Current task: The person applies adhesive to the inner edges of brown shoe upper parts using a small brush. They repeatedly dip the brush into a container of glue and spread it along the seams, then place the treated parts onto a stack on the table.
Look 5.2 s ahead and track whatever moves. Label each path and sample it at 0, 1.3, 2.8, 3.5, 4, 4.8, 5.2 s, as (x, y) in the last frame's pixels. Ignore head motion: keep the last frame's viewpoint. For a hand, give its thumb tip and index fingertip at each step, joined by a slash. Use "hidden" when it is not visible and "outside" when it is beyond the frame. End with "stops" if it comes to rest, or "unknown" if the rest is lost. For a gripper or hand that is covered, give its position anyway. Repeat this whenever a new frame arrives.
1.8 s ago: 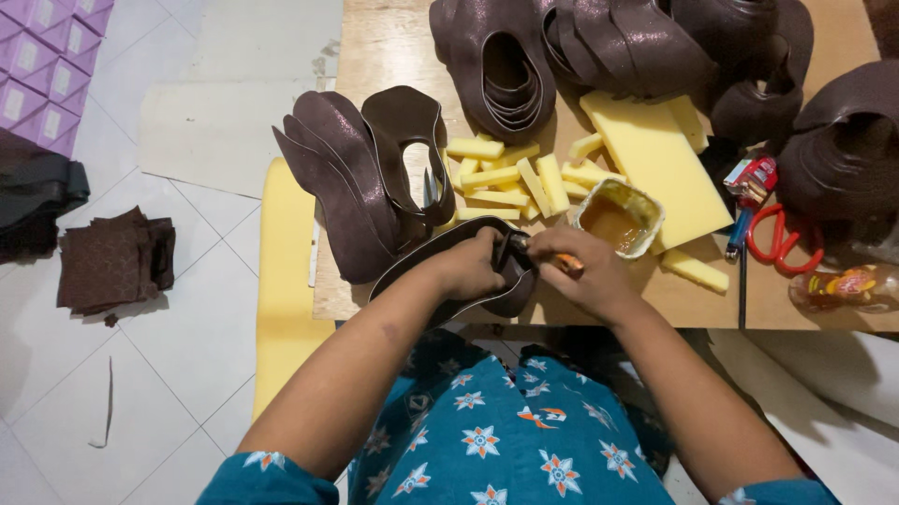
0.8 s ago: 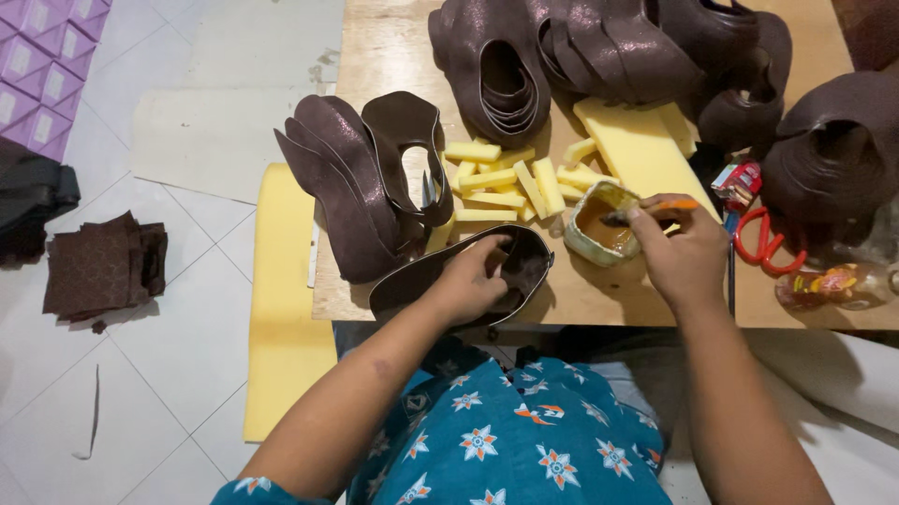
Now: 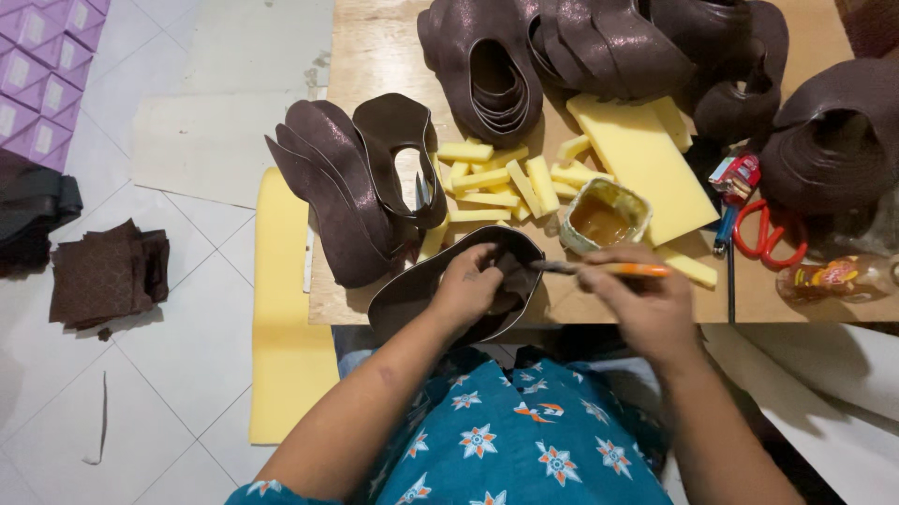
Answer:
small orange-handled glue brush: (597, 268) (541, 256) (555, 269) (646, 217) (662, 214) (565, 269) (642, 215)
left hand: (500, 273)/(509, 252) (499, 278)/(516, 254) (487, 249)/(489, 253) (492, 252)/(502, 264) (508, 265)/(501, 274) (482, 267)/(492, 272) (483, 263)/(491, 281)
right hand: (592, 277)/(596, 260) (531, 268)/(534, 251) (546, 283)/(548, 269) (626, 224)/(637, 216) (651, 213)/(666, 205) (559, 266)/(557, 264) (629, 217)/(646, 208)

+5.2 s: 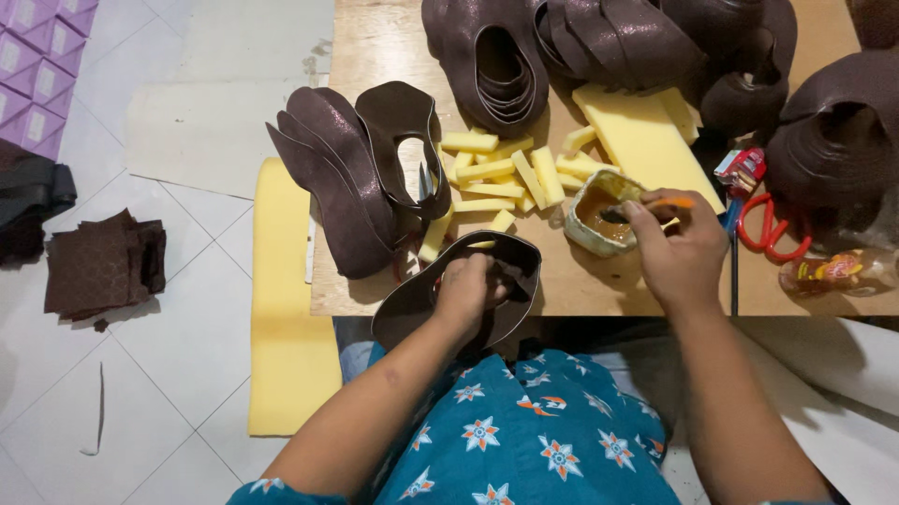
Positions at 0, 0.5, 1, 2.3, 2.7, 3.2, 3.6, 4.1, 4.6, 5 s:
small orange-handled glue brush: (648, 208) (667, 215) (544, 265) (548, 267) (549, 261) (549, 254) (547, 251) (531, 257) (547, 255) (559, 256)
left hand: (486, 255)/(493, 273) (501, 262)/(510, 266) (489, 266)/(498, 273) (484, 265)/(493, 269) (485, 263)/(495, 267) (498, 271)/(501, 253) (498, 275)/(489, 242) (501, 278)/(496, 252) (502, 278)/(490, 244) (495, 257)/(491, 242)
right hand: (635, 210)/(652, 200) (648, 216)/(661, 197) (527, 267)/(539, 257) (528, 269)/(539, 265) (536, 264)/(541, 258) (536, 264)/(539, 255) (530, 257)/(533, 243) (516, 266)/(520, 249) (535, 267)/(539, 256) (546, 266)/(548, 252)

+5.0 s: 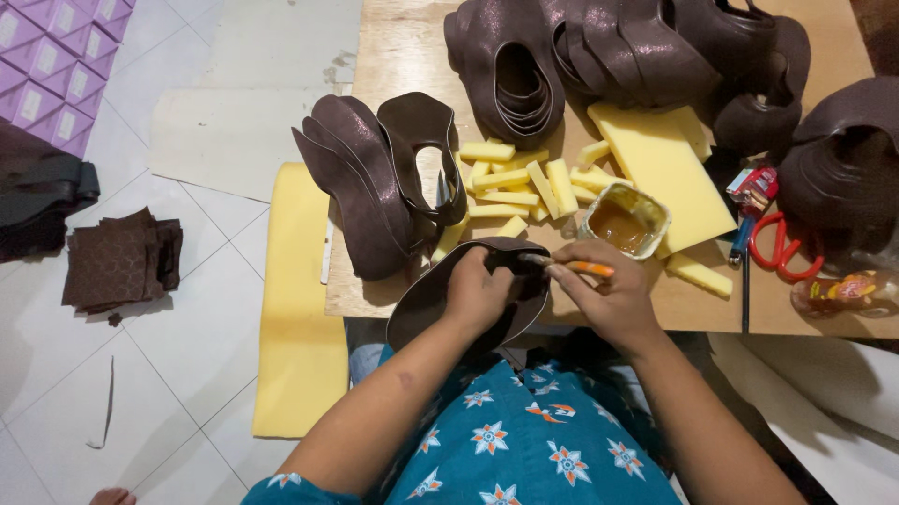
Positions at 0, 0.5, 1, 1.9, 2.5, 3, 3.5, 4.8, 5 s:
small orange-handled glue brush: (570, 265) (568, 270) (596, 270) (614, 220) outside outside outside (564, 298) (554, 292)
brown leather shoe upper: (468, 297) (468, 296) (476, 289) (526, 261) outside outside outside stops
brown leather shoe upper: (421, 160) (421, 160) (421, 160) (421, 160) (421, 160) (421, 160) (421, 160) (447, 151) (530, 145)
left hand: (506, 265)/(503, 250) (507, 271)/(503, 261) (517, 265)/(514, 263) (588, 307)/(594, 253) (539, 231)/(533, 217) (530, 262)/(528, 242) (544, 246)/(540, 229) (490, 251)/(498, 214) (517, 289)/(537, 253)
right hand: (558, 275)/(560, 261) (553, 276)/(557, 272) (605, 246)/(598, 251) (615, 246)/(609, 230) outside outside outside (530, 228)/(525, 214) (534, 226)/(525, 217)

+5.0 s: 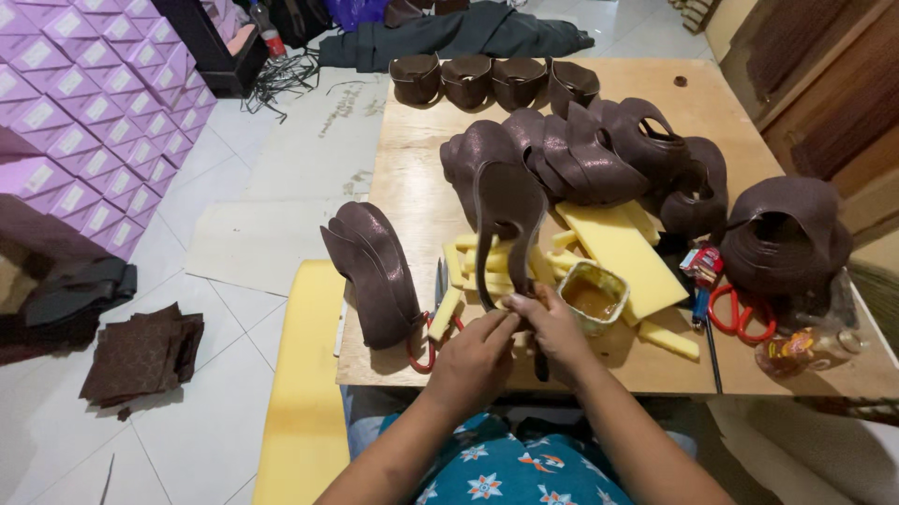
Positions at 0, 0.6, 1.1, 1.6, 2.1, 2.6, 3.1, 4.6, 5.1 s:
small orange-handled glue brush: (541, 358) (562, 317) (542, 334) (531, 330) (554, 316) (560, 318) (551, 308) (541, 311) (622, 283)
brown leather shoe upper: (508, 231) (472, 256) (447, 291) (448, 290) (455, 281) (461, 276) (441, 305) (439, 315) (440, 316)
left hand: (503, 350)/(516, 316) (443, 302)/(433, 287) (506, 321)/(494, 316) (492, 330)/(487, 317) (533, 320)/(514, 322) (528, 301)/(530, 292) (493, 316)/(494, 312) (504, 340)/(505, 287) (492, 336)/(504, 287)
right hand: (517, 297)/(511, 292) (526, 318)/(531, 299) (514, 345)/(523, 332) (520, 339)/(526, 319) (539, 323)/(537, 310) (532, 317)/(543, 283) (535, 318)/(535, 295) (519, 318)/(518, 307) (603, 285)/(612, 279)

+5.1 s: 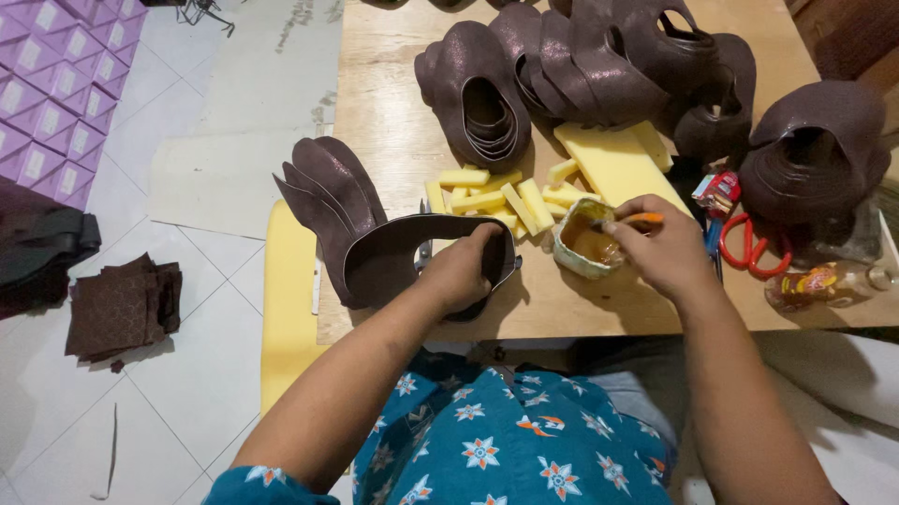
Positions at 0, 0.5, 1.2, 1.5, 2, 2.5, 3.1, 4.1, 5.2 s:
small orange-handled glue brush: (628, 222) (640, 236) (537, 249) (530, 249) (526, 250) (506, 259) (565, 237) (551, 246) (521, 250)
left hand: (485, 284)/(496, 230) (487, 282)/(488, 217) (492, 284)/(487, 219) (488, 284)/(475, 219) (485, 286)/(470, 219) (489, 286)/(466, 216) (487, 286)/(467, 214) (487, 276)/(473, 231) (495, 270)/(475, 231)
right hand: (607, 224)/(617, 216) (634, 229)/(641, 222) (527, 248)/(532, 243) (521, 243)/(519, 242) (518, 252)/(517, 244) (494, 262)/(494, 247) (576, 237)/(568, 234) (549, 244)/(549, 232) (521, 260)/(519, 247)

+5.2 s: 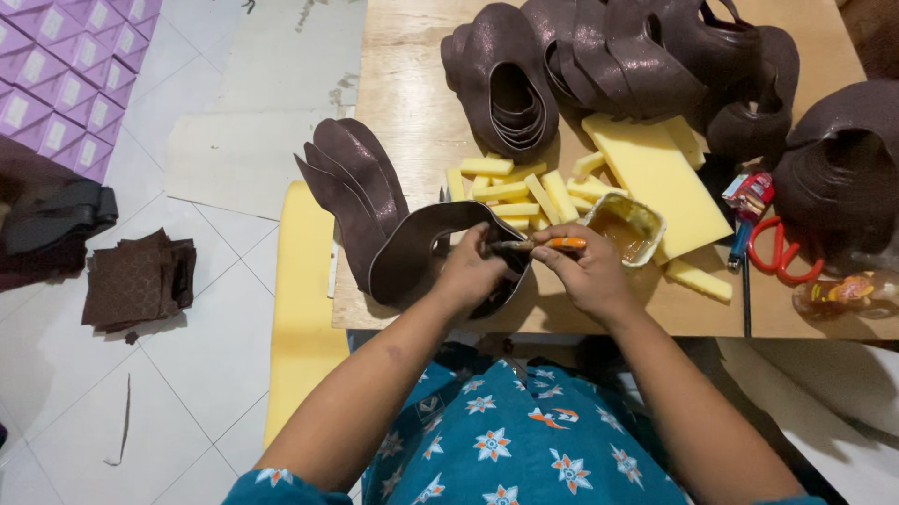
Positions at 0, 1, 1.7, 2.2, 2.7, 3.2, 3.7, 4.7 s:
small orange-handled glue brush: (541, 244) (555, 266) (560, 281) (635, 245) (698, 213) (552, 268) (558, 272) (565, 272)
left hand: (512, 263)/(492, 222) (501, 232)/(506, 237) (490, 233)/(498, 228) (492, 231)/(496, 233) (495, 231)/(498, 235) (498, 234)/(501, 234) (498, 231)/(502, 234) (503, 227)/(510, 228)
right hand: (540, 253)/(539, 240) (546, 269)/(550, 261) (560, 288)/(556, 278) (643, 236)/(635, 239) (683, 220)/(696, 216) (540, 268)/(547, 261) (551, 278)/(548, 267) (571, 265)/(566, 263)

